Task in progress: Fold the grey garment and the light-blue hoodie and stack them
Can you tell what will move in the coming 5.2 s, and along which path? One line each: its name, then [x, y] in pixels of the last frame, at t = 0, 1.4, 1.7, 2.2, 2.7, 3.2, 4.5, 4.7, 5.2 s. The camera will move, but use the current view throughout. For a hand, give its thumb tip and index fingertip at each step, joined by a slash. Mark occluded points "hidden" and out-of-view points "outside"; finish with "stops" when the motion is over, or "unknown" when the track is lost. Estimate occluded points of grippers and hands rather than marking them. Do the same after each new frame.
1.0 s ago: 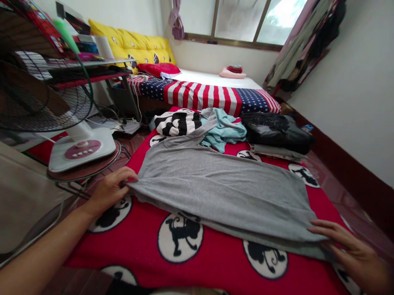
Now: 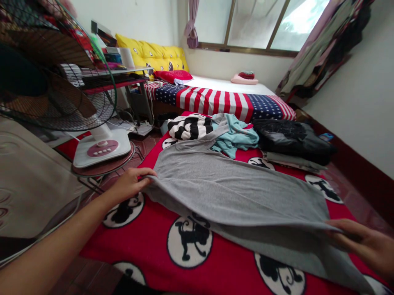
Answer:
grey long-sleeved shirt: [237, 197] [234, 197] [232, 197] [233, 196] [231, 197] [230, 194] [233, 196] [238, 196] [229, 192]
left hand: [154, 177]/[158, 177] [154, 175]/[158, 172] [149, 182]/[148, 181] [165, 177]/[161, 168] [152, 181]/[152, 174] [203, 189]/[212, 187] [178, 168]/[175, 166] [177, 153]/[175, 152] [157, 193]/[164, 195]

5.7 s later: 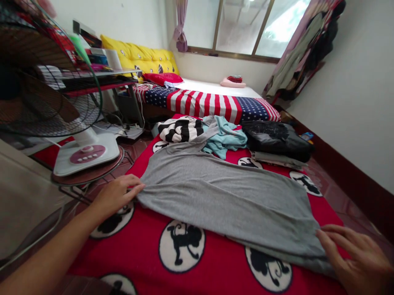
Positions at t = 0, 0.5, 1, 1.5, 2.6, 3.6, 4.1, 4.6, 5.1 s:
grey long-sleeved shirt: [222, 198] [224, 194] [224, 191] [225, 192] [219, 191] [222, 193] [214, 188] [216, 191] [221, 195]
left hand: [145, 188]/[145, 190] [159, 189]/[160, 185] [167, 177]/[164, 179] [213, 198]/[211, 181] unknown
right hand: [318, 238]/[315, 238] [215, 192]/[214, 184] [211, 181]/[212, 184] [211, 180]/[212, 183] [271, 202]/[268, 194] [221, 203]/[221, 187] [311, 248]/[327, 235] [200, 201]/[214, 180] [258, 213]/[271, 200]

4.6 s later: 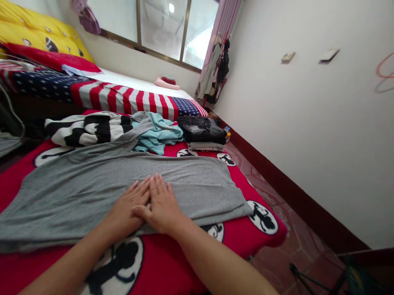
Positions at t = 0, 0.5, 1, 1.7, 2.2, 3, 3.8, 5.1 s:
grey long-sleeved shirt: [154, 188] [161, 191] [164, 192] [162, 187] [161, 187] [162, 189] stops
left hand: [153, 204]/[158, 187] [141, 212]/[140, 186] unknown
right hand: [130, 207]/[150, 178] [198, 194]/[206, 179] [183, 191]/[185, 181] [122, 181]/[123, 183] [123, 181]/[123, 183] [123, 182]/[122, 184] [123, 180]/[123, 183] [119, 198]/[106, 176]

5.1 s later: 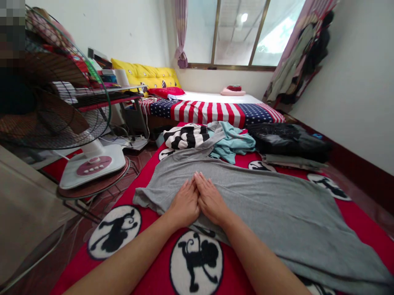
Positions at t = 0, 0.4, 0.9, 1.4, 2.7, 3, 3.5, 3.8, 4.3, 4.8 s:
grey long-sleeved shirt: [235, 203] [225, 198] [224, 198] [226, 199] [220, 231] [223, 224] stops
left hand: [200, 200]/[204, 180] [204, 201]/[203, 182] [204, 202]/[205, 184] [204, 208]/[207, 190] unknown
right hand: [201, 197]/[194, 176] [215, 211]/[223, 186] [282, 230]/[294, 208] [294, 259]/[287, 222] [329, 261]/[313, 250] [273, 190]/[267, 189] [271, 180]/[273, 176] [269, 184]/[267, 184] [270, 184]/[265, 182] [266, 181]/[267, 174]

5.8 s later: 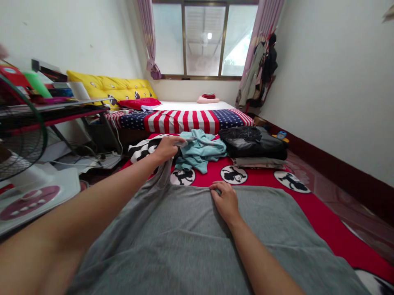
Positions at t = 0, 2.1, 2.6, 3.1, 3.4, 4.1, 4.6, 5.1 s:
grey long-sleeved shirt: [200, 242] [194, 276] [187, 256] [191, 260] [195, 259] [209, 270] [212, 281] [209, 279]
left hand: [174, 149]/[185, 143] [123, 227]/[132, 221] unknown
right hand: [214, 189]/[209, 189] [308, 218]/[293, 212] [324, 247]/[301, 240] [260, 208]/[254, 192] [259, 228]/[270, 208] unknown

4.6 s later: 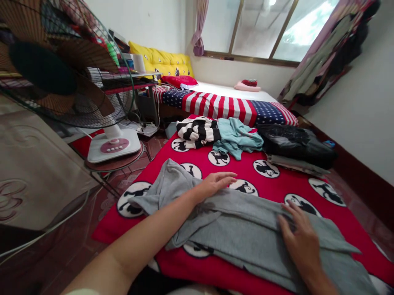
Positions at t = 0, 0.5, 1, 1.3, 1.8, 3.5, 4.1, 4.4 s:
grey long-sleeved shirt: [240, 229] [243, 225] [246, 223] [247, 222] [242, 225] [242, 228] [239, 226] [239, 225]
left hand: [234, 178]/[238, 175] [170, 180]/[181, 177] [164, 189]/[181, 186] [159, 194]/[181, 186] [173, 185]/[178, 181] [180, 170]/[179, 174] [182, 176]/[179, 176] [181, 167]/[180, 167]
right hand: [278, 217]/[277, 205] [209, 231]/[204, 236] [220, 228]/[214, 232] [263, 226]/[258, 222] [264, 258]/[254, 235] unknown

